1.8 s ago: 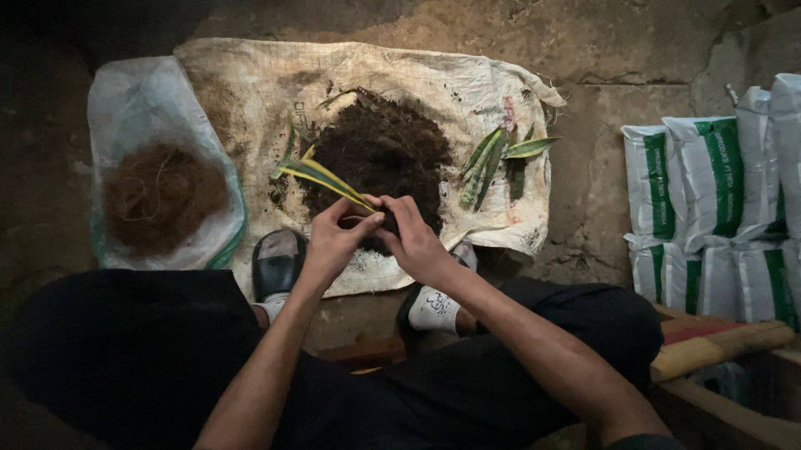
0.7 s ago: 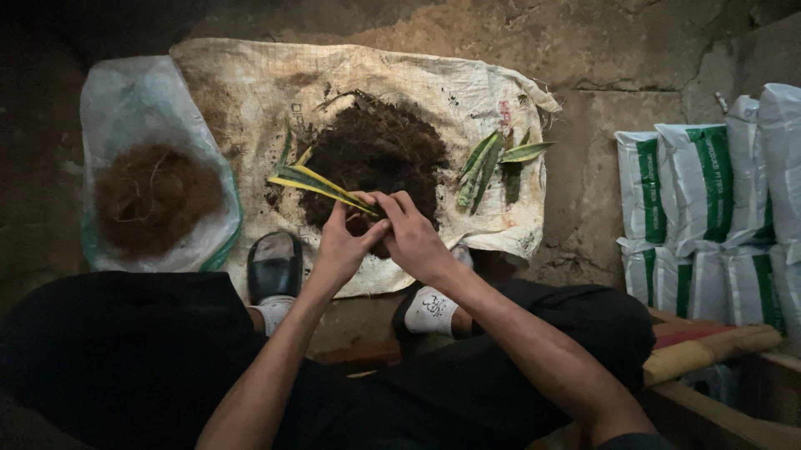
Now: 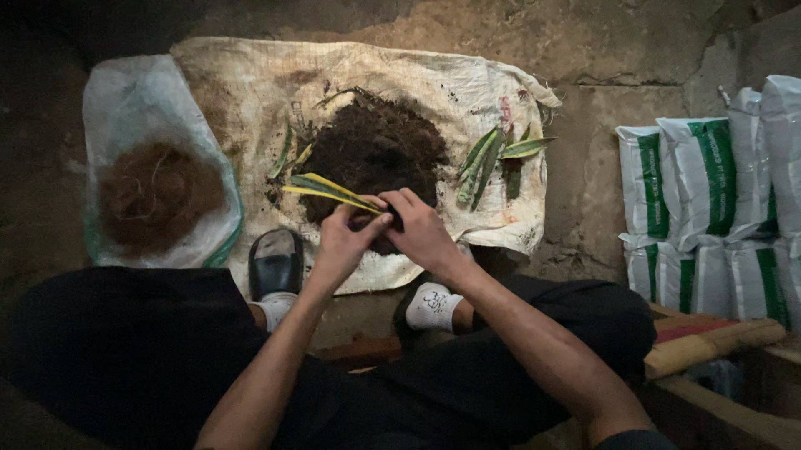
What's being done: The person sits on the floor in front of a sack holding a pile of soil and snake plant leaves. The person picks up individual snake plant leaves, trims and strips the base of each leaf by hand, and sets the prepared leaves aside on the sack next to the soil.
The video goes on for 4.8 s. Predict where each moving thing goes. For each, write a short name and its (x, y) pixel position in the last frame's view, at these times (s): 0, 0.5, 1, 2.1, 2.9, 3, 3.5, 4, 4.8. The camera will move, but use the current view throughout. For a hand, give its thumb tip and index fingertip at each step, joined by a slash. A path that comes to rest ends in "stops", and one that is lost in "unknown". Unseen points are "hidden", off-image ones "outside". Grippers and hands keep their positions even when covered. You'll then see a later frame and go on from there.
yellow-edged snake plant cutting with soil-covered base: (338, 195) (320, 187) (326, 189) (325, 189) (325, 194) (328, 193) (327, 198) (316, 191) (317, 187)
left hand: (386, 218)/(381, 204) (370, 204)/(363, 191) (374, 211)/(369, 197) (378, 209)/(373, 194) (381, 211)/(377, 198) (383, 213)/(380, 199) (383, 210)/(374, 201) (376, 205)/(368, 188) (378, 207)/(379, 195)
right hand: (383, 223)/(381, 194) (402, 205)/(388, 182) (393, 221)/(387, 198) (381, 225)/(376, 182) (386, 220)/(387, 186) (385, 218)/(387, 192) (382, 221)/(380, 189) (402, 209)/(394, 189) (393, 219)/(397, 195)

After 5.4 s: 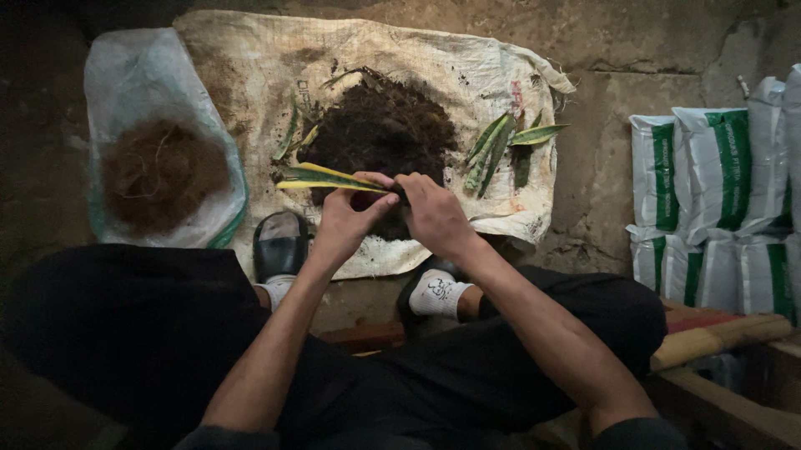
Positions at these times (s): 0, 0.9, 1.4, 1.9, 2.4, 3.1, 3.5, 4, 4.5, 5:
yellow-edged snake plant cutting with soil-covered base: (337, 181) (333, 175) (336, 176) (340, 172) (340, 176) (341, 178) (339, 179) (338, 180) (330, 176) (316, 179)
left hand: (393, 200)/(388, 185) (385, 195)/(383, 182) (388, 197)/(389, 184) (393, 193)/(387, 180) (388, 197)/(389, 190) (385, 187)/(383, 185) (386, 194)/(385, 193) (386, 197)/(384, 194) (376, 190)/(376, 188) (356, 187)/(358, 180)
right hand: (394, 205)/(398, 178) (391, 208)/(392, 178) (391, 209)/(387, 176) (395, 201)/(395, 180) (384, 214)/(390, 191) (391, 200)/(400, 187) (385, 214)/(394, 200) (391, 210)/(396, 203) (409, 182)/(395, 161) (424, 176)/(424, 172)

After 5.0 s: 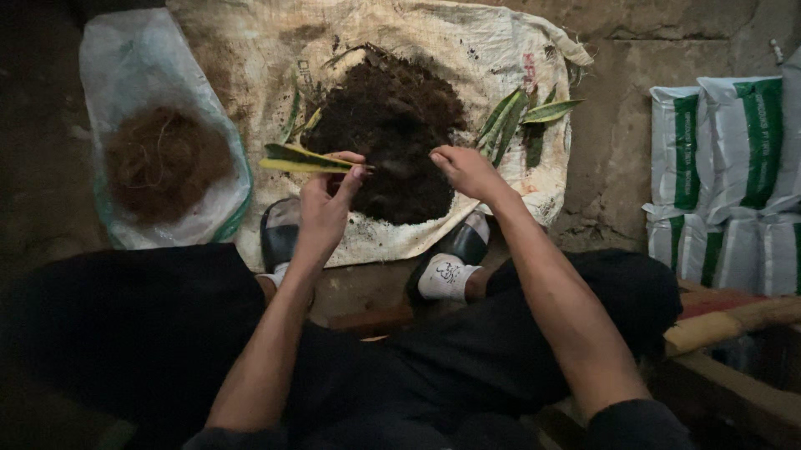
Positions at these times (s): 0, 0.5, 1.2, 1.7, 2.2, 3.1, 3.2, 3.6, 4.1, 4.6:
yellow-edged snake plant cutting with soil-covered base: (318, 162) (280, 158) (297, 167) (294, 166) (308, 145) (314, 145) (310, 143) (317, 149) (328, 155) (318, 144)
left hand: (360, 169)/(362, 162) (317, 168)/(330, 169) (326, 178)/(331, 174) (346, 186)/(318, 158) (334, 160)/(338, 143) (340, 159)/(347, 142) (336, 158)/(344, 141) (343, 164)/(349, 149) (354, 162)/(356, 159) (368, 171)/(356, 153)
right hand: (431, 156)/(431, 152) (431, 166)/(431, 162) (426, 179)/(422, 152) (417, 154)/(418, 143) (408, 149)/(411, 130) (371, 202)/(369, 185) (373, 208)/(365, 189) (366, 217)/(362, 197) (396, 246)/(372, 198) (477, 168)/(462, 140)

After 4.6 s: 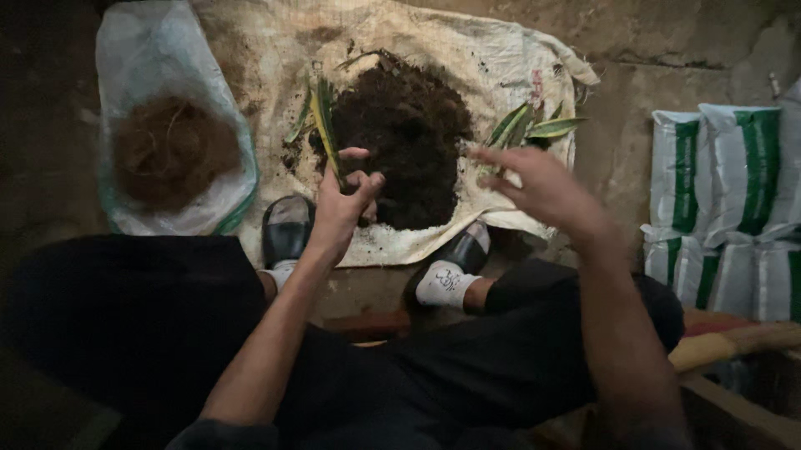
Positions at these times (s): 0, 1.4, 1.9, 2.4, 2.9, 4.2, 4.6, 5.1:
yellow-edged snake plant cutting with soil-covered base: (329, 146) (329, 141) (336, 143) (351, 142) (348, 142) (341, 139) (350, 131) (341, 139)
left hand: (377, 175)/(365, 157) (355, 172)/(365, 170) (341, 166)/(344, 207) (353, 169)/(345, 204) (384, 186)/(392, 171) (380, 195)/(378, 152) (383, 183)/(374, 168) (367, 173)/(373, 181)

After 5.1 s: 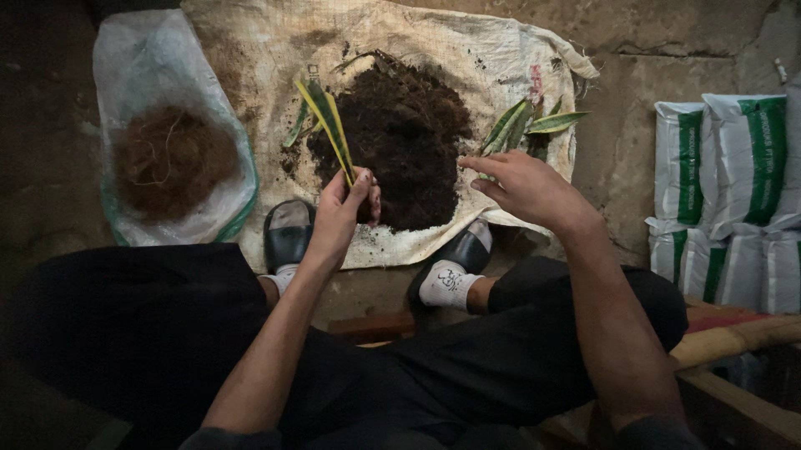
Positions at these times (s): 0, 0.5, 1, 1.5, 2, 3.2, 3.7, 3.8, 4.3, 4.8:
yellow-edged snake plant cutting with soil-covered base: (338, 141) (332, 142) (349, 135) (343, 135) (352, 135) (361, 128) (355, 129) (354, 126) (322, 132) (306, 150)
left hand: (365, 175)/(371, 183) (390, 195)/(373, 148) (374, 180)/(373, 168) (358, 172)/(370, 168) (364, 174)/(375, 171) (380, 189)/(381, 152) (379, 186)/(378, 151) (376, 185)/(376, 151) (347, 172)/(348, 170) (329, 177)/(339, 172)
right hand: (476, 188)/(460, 160) (474, 188)/(459, 161) (474, 188)/(460, 162) (476, 189)/(460, 161) (475, 187)/(459, 159) (475, 187)/(460, 160) (475, 186)/(461, 161) (475, 184)/(462, 161) (480, 185)/(472, 173) (388, 215)/(384, 193)

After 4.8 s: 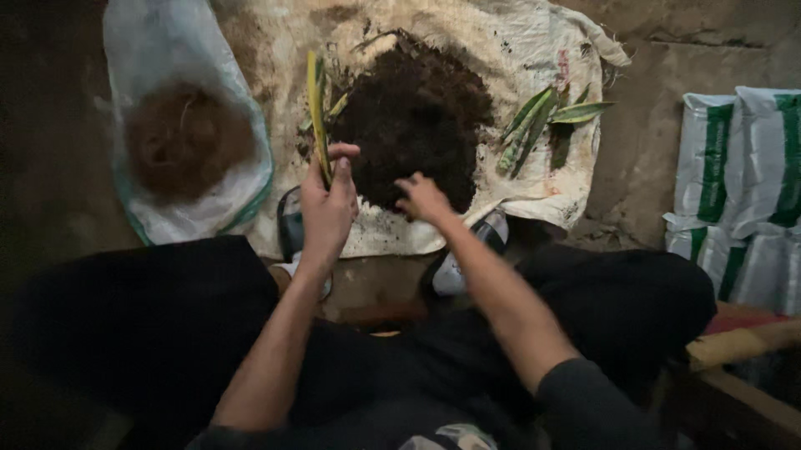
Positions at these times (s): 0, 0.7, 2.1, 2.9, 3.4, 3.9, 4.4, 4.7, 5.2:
yellow-edged snake plant cutting with soil-covered base: (320, 130) (330, 124) (338, 125) (351, 107) (372, 121) (382, 133) (386, 136) (389, 123) (375, 123)
left hand: (344, 159)/(354, 154) (353, 155)/(361, 151) (357, 146)/(373, 145) (375, 158)/(394, 148) (384, 165)/(382, 187) (390, 170)/(395, 194) (388, 172)/(372, 207) (395, 175)/(406, 192) (386, 176)/(384, 193)
right hand: (398, 200)/(395, 177) (452, 139)/(447, 121) (373, 197)/(369, 175) (569, 158)/(548, 126) (557, 163)/(537, 133) (549, 161)/(536, 136) (547, 163)/(534, 136) stops

